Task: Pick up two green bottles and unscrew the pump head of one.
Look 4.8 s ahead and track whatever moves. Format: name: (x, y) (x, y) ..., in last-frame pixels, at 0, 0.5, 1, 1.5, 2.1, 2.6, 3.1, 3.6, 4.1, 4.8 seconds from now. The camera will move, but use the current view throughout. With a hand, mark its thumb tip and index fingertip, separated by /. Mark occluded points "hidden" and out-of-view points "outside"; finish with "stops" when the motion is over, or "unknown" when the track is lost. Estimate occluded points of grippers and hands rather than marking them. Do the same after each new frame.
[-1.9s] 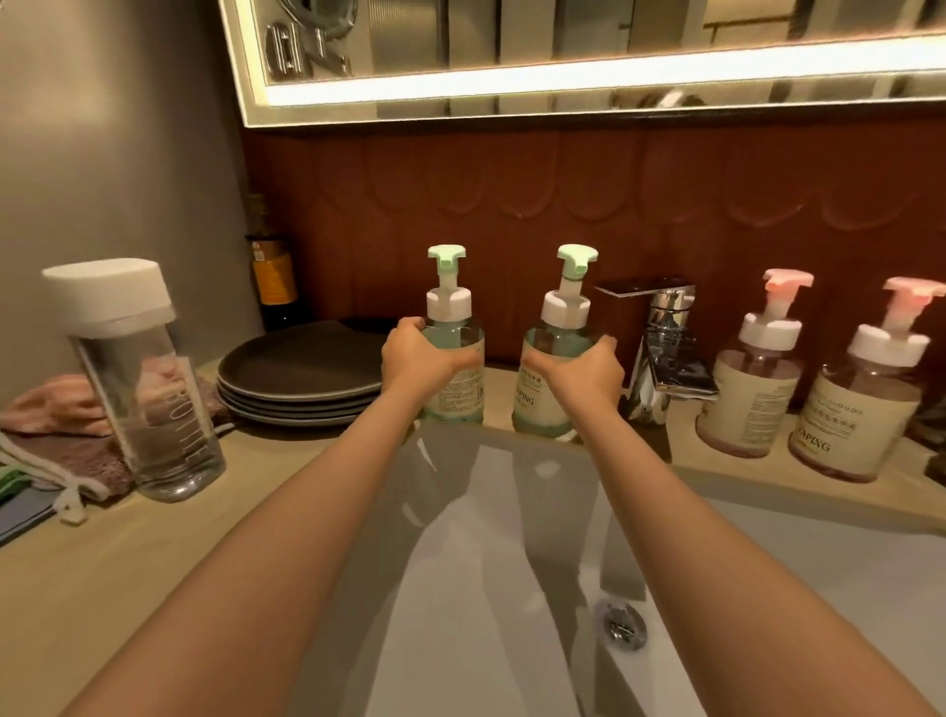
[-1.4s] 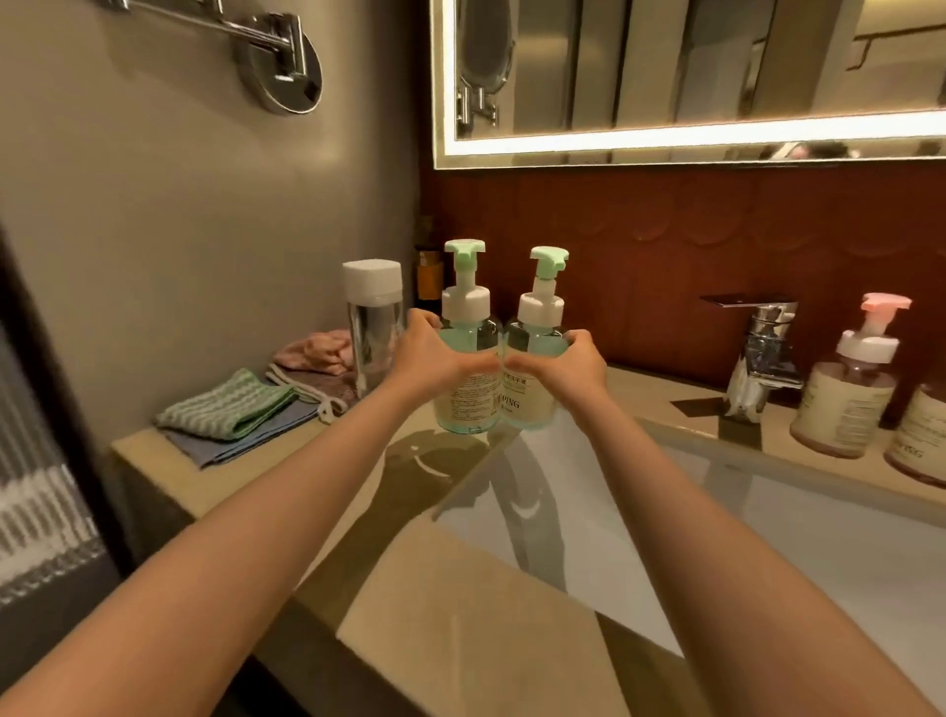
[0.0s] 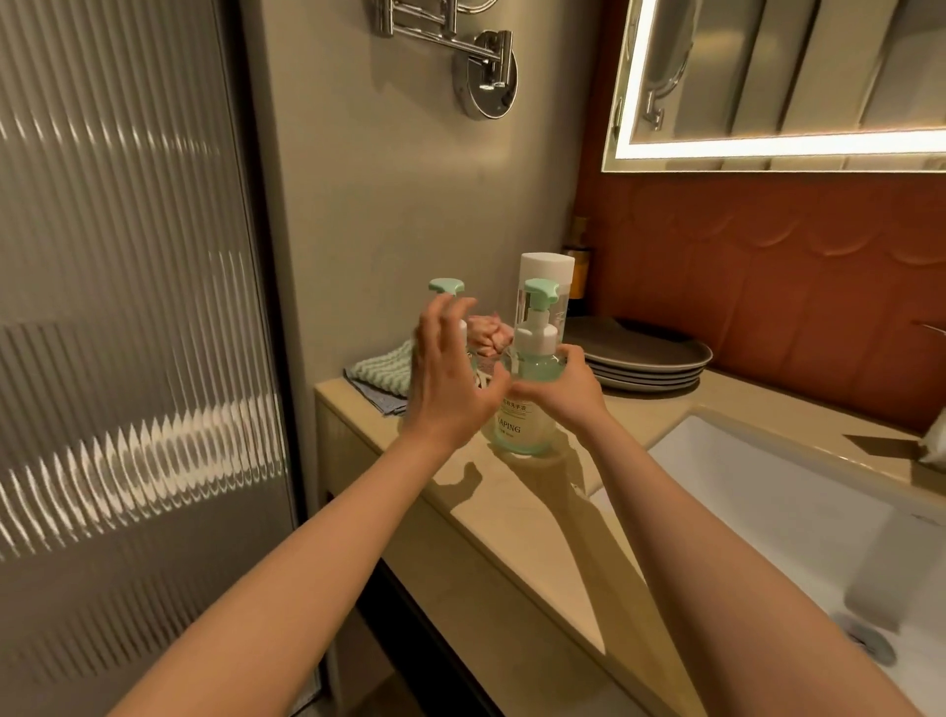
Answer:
green pump bottle: (528, 404) (546, 421) (540, 427) (537, 427) stops
green and white pump head: (540, 310) (555, 323) (554, 327) (553, 327) stops
left hand: (502, 357)/(466, 294) (590, 396)/(523, 350) (580, 397)/(534, 363) (577, 398)/(530, 365) (557, 402)/(527, 364) (557, 400)/(529, 367) (507, 391)/(511, 362) (510, 397)/(507, 378) (503, 399)/(528, 397) (551, 399)/(527, 369)
right hand: (503, 385)/(552, 347) (533, 350)/(557, 351) (526, 360)/(541, 347) (522, 362)/(570, 307) (513, 363)/(572, 322) (519, 361)/(567, 330) (500, 356)/(548, 353) (502, 356)/(552, 353) (501, 367)/(562, 353) (534, 372)/(545, 319)

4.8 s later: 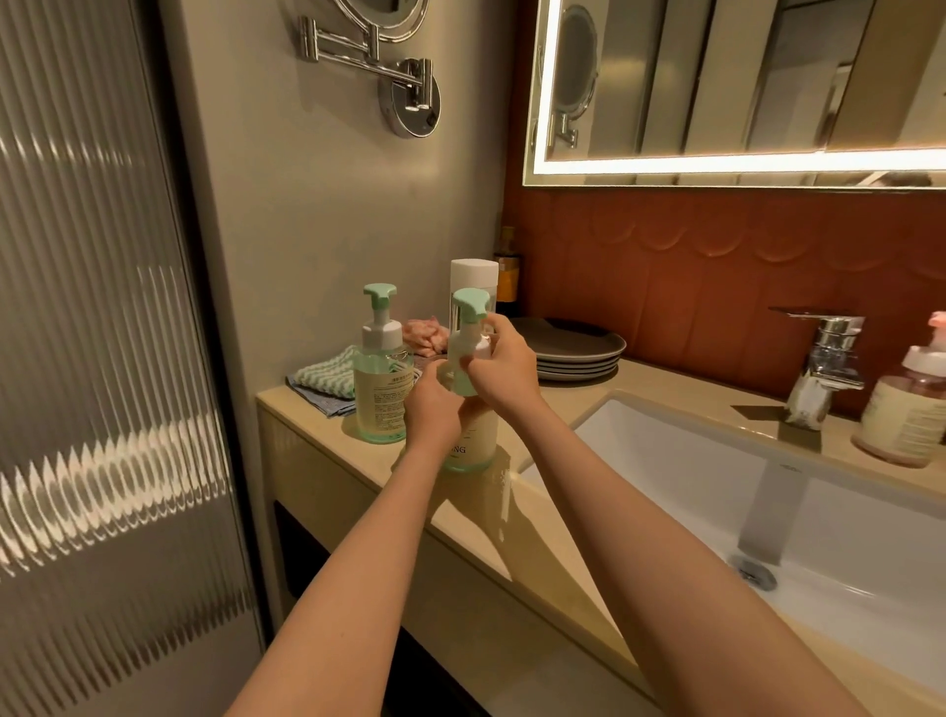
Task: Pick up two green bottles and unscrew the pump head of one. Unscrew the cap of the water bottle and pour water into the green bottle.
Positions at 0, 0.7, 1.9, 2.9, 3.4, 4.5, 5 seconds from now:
green and white pump head: (471, 324) (493, 282) hidden hidden hidden (430, 405) (430, 405)
clear water bottle: (460, 315) (460, 315) (460, 315) (474, 310) (470, 308) (604, 433) (618, 530)
white water bottle cap: (475, 273) (475, 273) (475, 273) (478, 274) (486, 274) (573, 295) (563, 337)
left hand: (479, 387)/(458, 363) (502, 388)/(451, 361) (509, 346)/(441, 316) (476, 251)/(476, 277) (467, 254)/(470, 283) (592, 384)/(543, 327) (616, 422)/(557, 371)
right hand: (462, 363)/(470, 317) (458, 314)/(484, 292) (497, 376)/(491, 353) (477, 317)/(515, 298) (459, 307)/(496, 297) (532, 353)/(582, 323) (524, 323)/(571, 303)

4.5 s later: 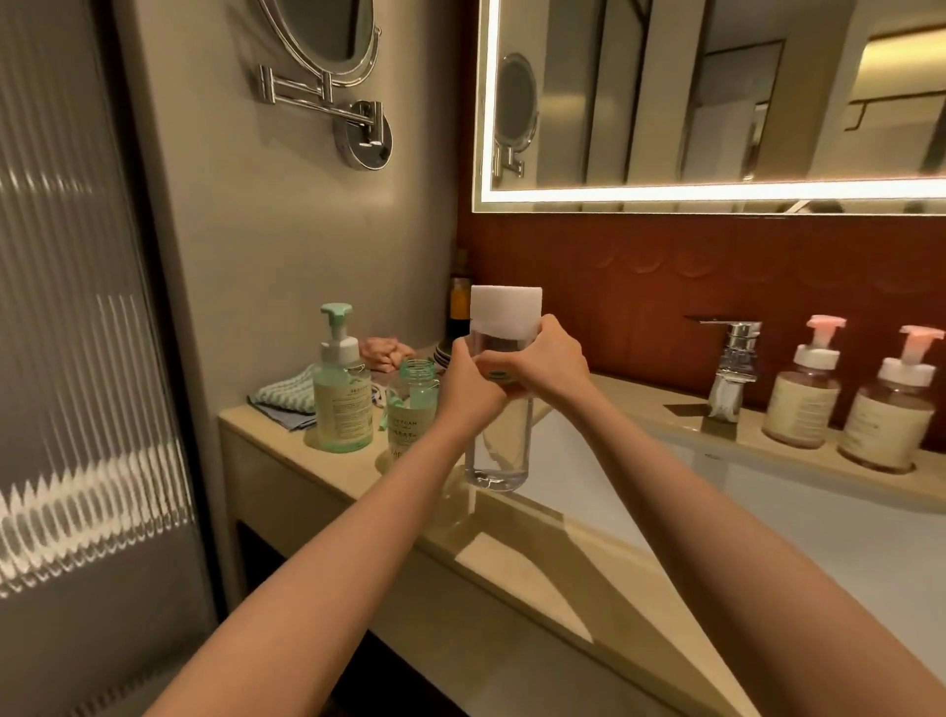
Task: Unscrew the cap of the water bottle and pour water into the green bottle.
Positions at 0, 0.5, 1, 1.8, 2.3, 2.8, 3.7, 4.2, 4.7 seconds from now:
clear water bottle: (501, 405) (504, 452) (502, 456) (490, 447) (470, 441) (468, 441) (463, 430) stops
white water bottle cap: (506, 308) (495, 344) (502, 346) (487, 337) (466, 335) (461, 333) (526, 328) hidden hidden
left hand: (524, 383)/(483, 336) (543, 414)/(494, 374) (533, 419)/(497, 369) (525, 408)/(482, 358) (508, 390)/(476, 367) (505, 404)/(464, 365) (500, 414)/(473, 369) stops
right hand: (472, 358)/(516, 332) (460, 331)/(502, 314) (459, 350)/(467, 321) (449, 351)/(475, 321) (436, 349)/(441, 304) (409, 344)/(430, 296) (514, 290)/(524, 303) (493, 384)/(496, 385) (486, 394)/(496, 391)

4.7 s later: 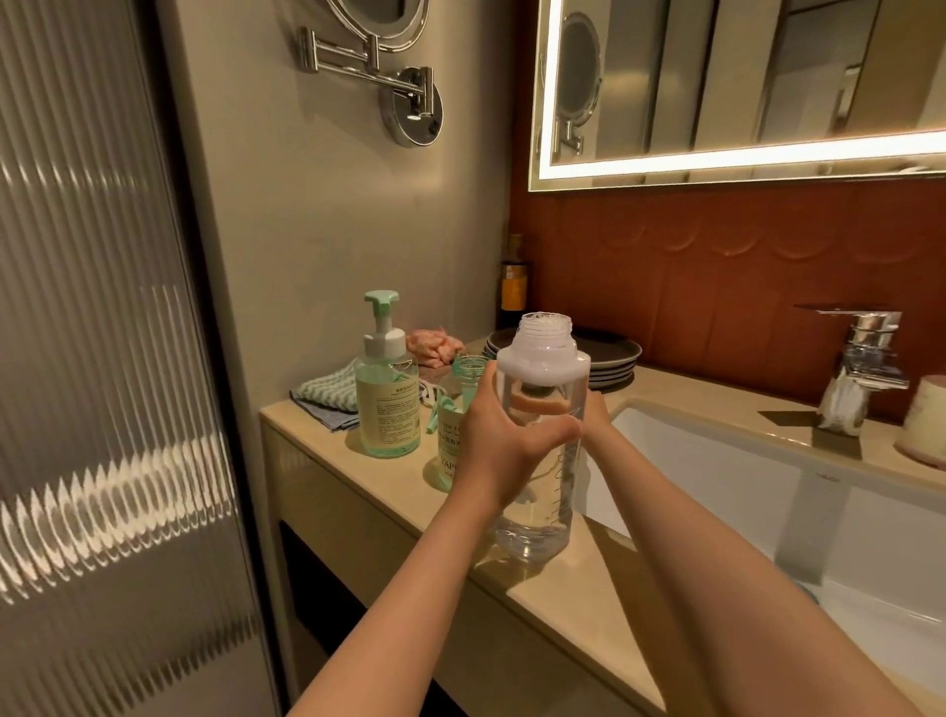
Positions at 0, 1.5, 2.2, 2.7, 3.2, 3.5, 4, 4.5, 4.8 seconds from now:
green pump bottle: (455, 426) (475, 443) (510, 469) stops
clear water bottle: (538, 444) (590, 447) (641, 426) (627, 416) (653, 391) stops
left hand: (580, 431)/(542, 367) (513, 430)/(452, 394) (548, 461)/(492, 402) stops
right hand: (546, 395)/(557, 392) (538, 410)/(576, 365) (577, 430)/(580, 358) (579, 430)/(569, 355) (583, 408)/(570, 331) (581, 406)/(570, 334) (579, 406)/(570, 332) stops

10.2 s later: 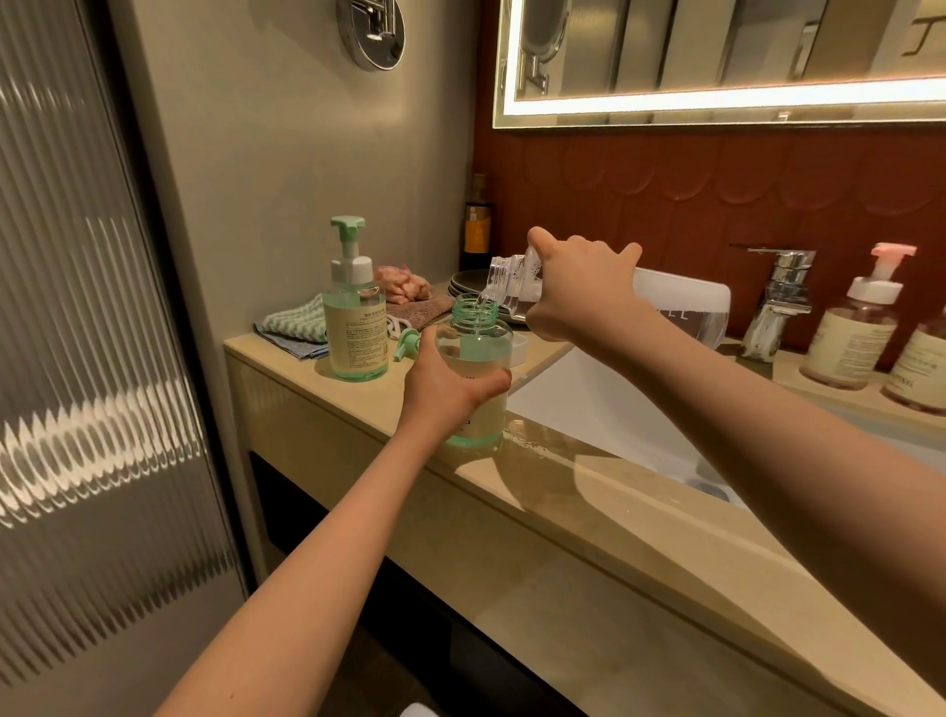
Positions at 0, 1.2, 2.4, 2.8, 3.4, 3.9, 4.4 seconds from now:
clear water bottle: (609, 296) (611, 295) (611, 294) (611, 294) (612, 293) (612, 296) (596, 326)
right hand: (528, 308)/(527, 245) (531, 307)/(528, 247) (526, 307)/(526, 242) (525, 307)/(526, 243) (527, 306)/(527, 243) (530, 306)/(528, 242) (552, 338)/(540, 283)

